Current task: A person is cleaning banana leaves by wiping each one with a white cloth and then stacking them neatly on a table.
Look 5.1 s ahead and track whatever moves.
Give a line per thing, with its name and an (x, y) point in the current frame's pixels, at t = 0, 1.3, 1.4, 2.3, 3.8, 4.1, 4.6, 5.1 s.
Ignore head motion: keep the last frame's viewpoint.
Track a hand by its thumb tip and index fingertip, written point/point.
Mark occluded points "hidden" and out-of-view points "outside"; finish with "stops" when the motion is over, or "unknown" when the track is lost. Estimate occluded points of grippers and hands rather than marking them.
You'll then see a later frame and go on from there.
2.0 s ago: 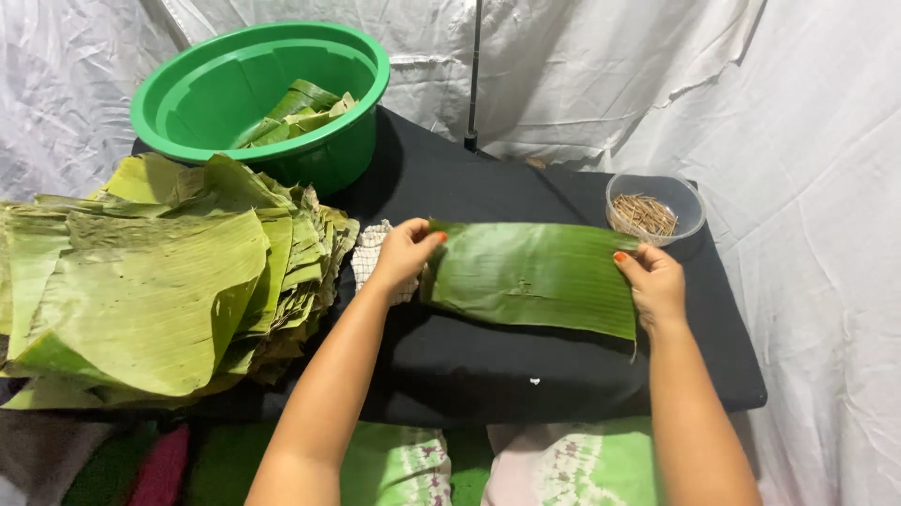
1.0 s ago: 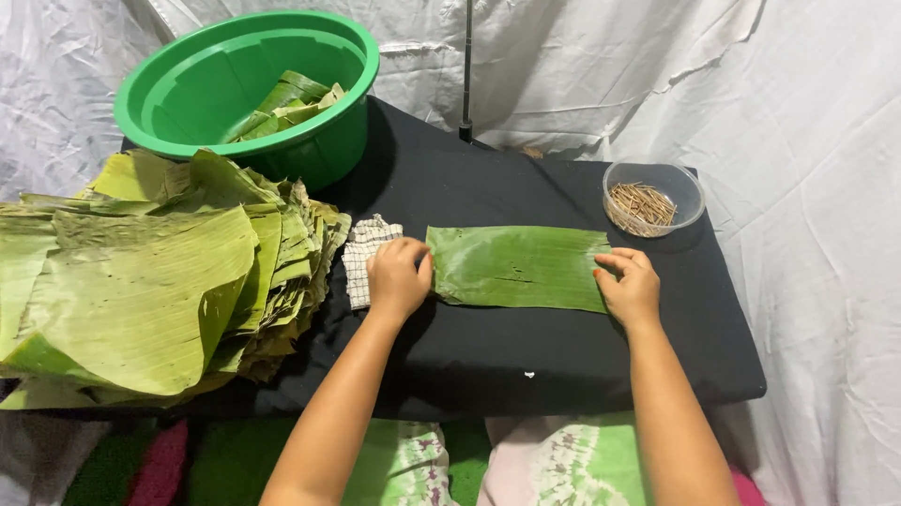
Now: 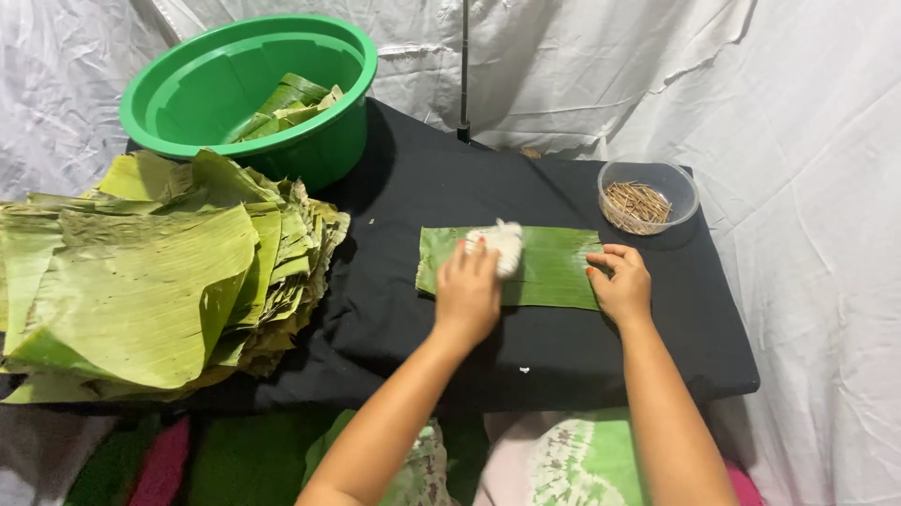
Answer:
white checkered cloth: (496, 250) (485, 227) (521, 252) (437, 233) (445, 228) (405, 210) (514, 254) (463, 259)
left hand: (497, 284)/(498, 253) (517, 260)/(518, 244) (555, 293)/(551, 265) (467, 260)/(460, 235) (470, 250)/(460, 226) (427, 232)/(416, 206) (537, 285)/(529, 255) (491, 289)/(476, 254)

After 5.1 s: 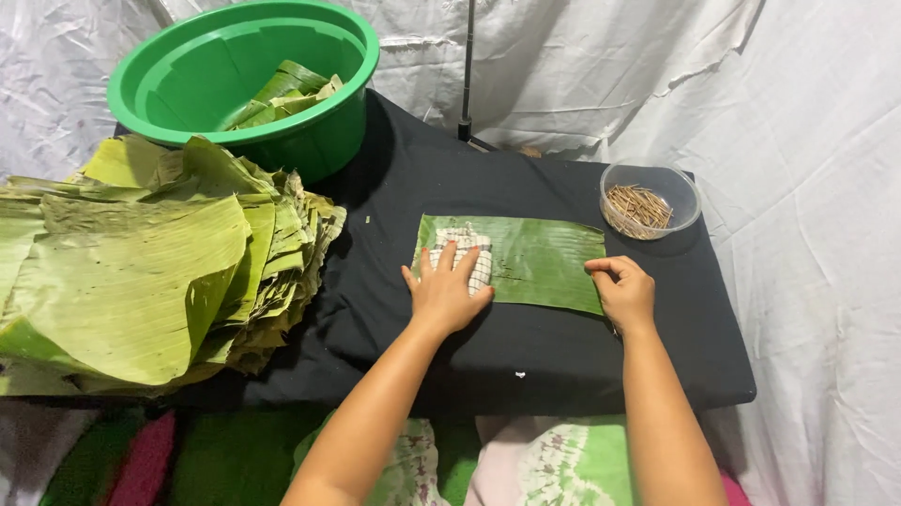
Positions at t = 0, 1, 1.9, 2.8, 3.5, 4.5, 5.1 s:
white checkered cloth: (462, 259) (507, 256) (422, 223) (491, 267) (500, 253) (495, 249) (533, 250)
left hand: (488, 290)/(475, 254) (538, 292)/(523, 252) (449, 250)/(437, 221) (436, 267)/(436, 248) (431, 268)/(434, 251) stops
right hand: (595, 276)/(586, 268) (595, 279)/(586, 270) (594, 279)/(584, 270) (582, 267)/(581, 256) (496, 280)/(485, 258) (502, 272)/(487, 253) (515, 286)/(520, 256)

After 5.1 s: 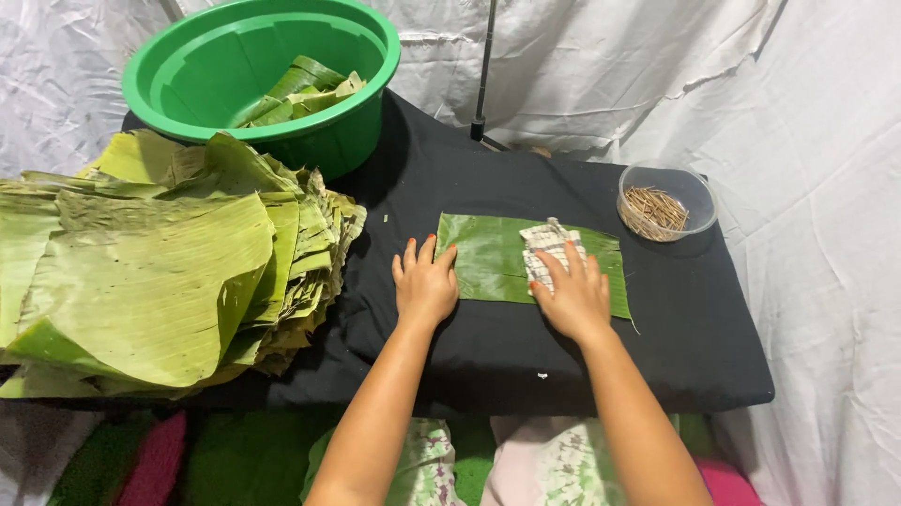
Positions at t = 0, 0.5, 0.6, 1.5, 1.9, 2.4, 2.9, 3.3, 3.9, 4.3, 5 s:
white checkered cloth: (552, 252) (611, 241) (587, 231) (573, 238) (592, 233) (487, 250) (547, 255) (605, 265) (506, 237) (558, 237) (492, 264)
right hand: (534, 287)/(539, 257) (617, 279)/(607, 253) (591, 274)/(580, 245) (563, 266)/(566, 242) (584, 265)/(586, 241) (481, 284)/(482, 256) (538, 289)/(542, 261) (602, 290)/(608, 272) (489, 265)/(496, 242) (540, 263)/(550, 240) (491, 295)/(488, 271)

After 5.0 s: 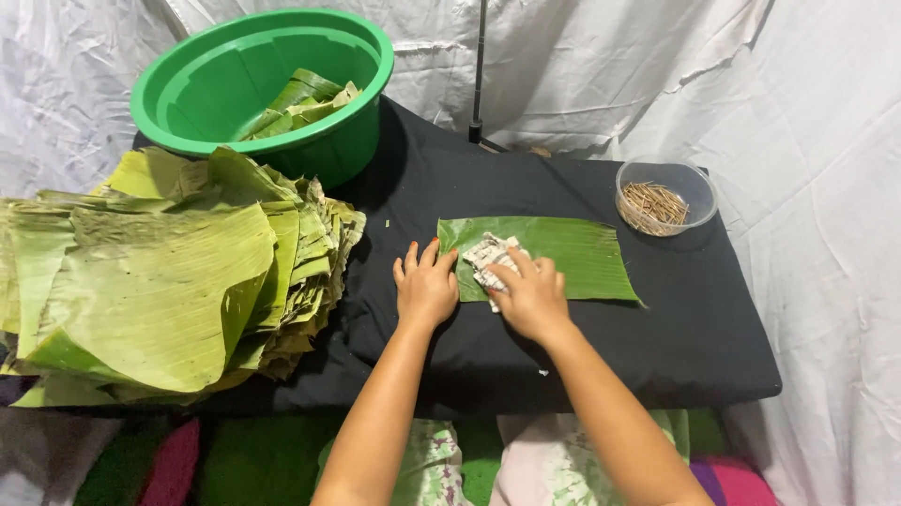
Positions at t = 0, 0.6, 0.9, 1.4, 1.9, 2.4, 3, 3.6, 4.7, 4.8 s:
white checkered cloth: (491, 263) (581, 269) (662, 268) (698, 288) stops
left hand: (446, 275)/(454, 256) (446, 275)/(455, 257) (446, 275)/(454, 256) (444, 265)/(450, 253) (448, 298)/(453, 284) (456, 314)/(454, 286) (447, 291)/(452, 271) (436, 268)/(434, 249) (427, 254)/(429, 254) (428, 252)/(429, 255)
right hand: (492, 293)/(488, 270) (581, 302)/(581, 280) (655, 299)/(661, 279) (642, 291)/(642, 269) (634, 298)/(627, 287) (635, 296)/(631, 291) (639, 284)/(642, 282) (622, 281)/(620, 280) (639, 246)/(644, 243) (632, 236)/(637, 233)

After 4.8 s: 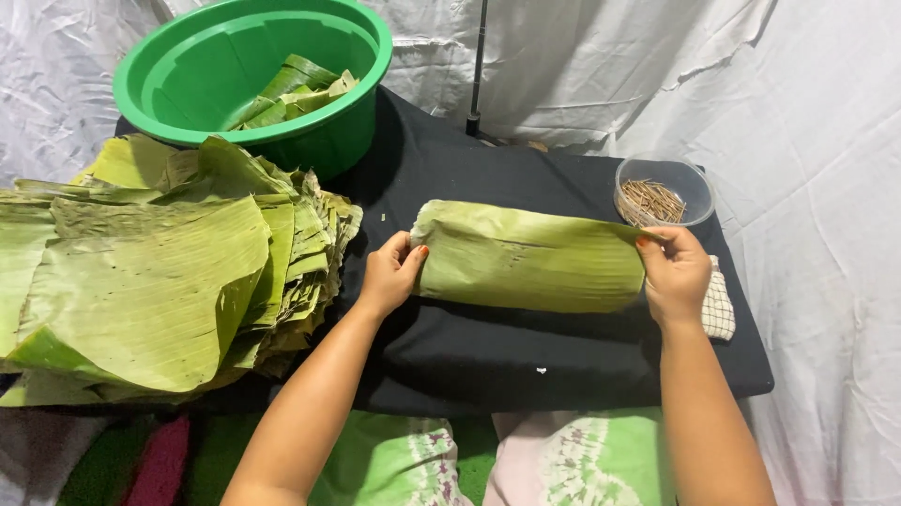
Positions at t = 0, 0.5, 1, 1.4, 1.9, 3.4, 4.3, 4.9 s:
rectangular green banana leaf piece: (528, 259) (525, 269) (519, 263) (515, 256) (515, 254) (533, 250) (551, 246) (559, 246)
left hand: (428, 250)/(429, 253) (426, 264)/(433, 234) (427, 264)/(427, 238) (428, 272)/(431, 246) (423, 268)/(431, 248) (489, 259)/(480, 196) (500, 262)/(520, 223) (529, 283)/(535, 243)
right hand: (637, 236)/(642, 233) (620, 242)/(626, 229) (597, 280)/(597, 243) (596, 268)/(597, 249) (601, 268)/(589, 260) (600, 269)/(594, 265) (608, 239)/(598, 227) (588, 252)/(578, 239)

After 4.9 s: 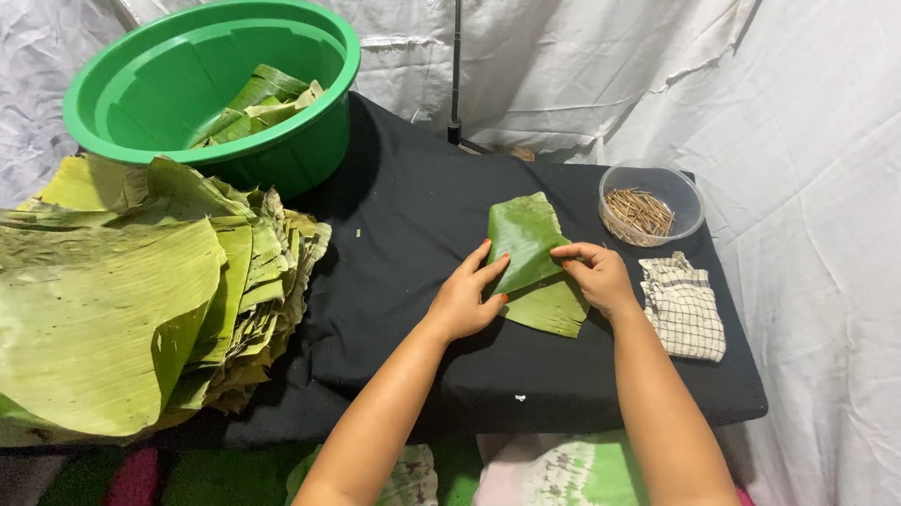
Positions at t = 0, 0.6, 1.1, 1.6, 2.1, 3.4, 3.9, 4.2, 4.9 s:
rectangular green banana leaf piece: (532, 261) (532, 252) (529, 252) (530, 246) (528, 250) (536, 266) (527, 289) (523, 286) (519, 281)
left hand: (501, 301)/(507, 259) (532, 314)/(538, 304) (524, 296)/(525, 300) (484, 264)/(490, 267) (468, 258)/(474, 264) (504, 301)/(506, 244) (516, 299)/(529, 282) (510, 283)/(525, 267) (497, 257)/(521, 288)
right hand: (564, 266)/(553, 253) (568, 268)/(556, 254) (566, 267)/(575, 227) (573, 264)/(558, 263) (561, 269)/(570, 279) (556, 289)/(559, 293) (551, 296)/(575, 303) (548, 290)/(571, 289) (532, 322)/(540, 278)

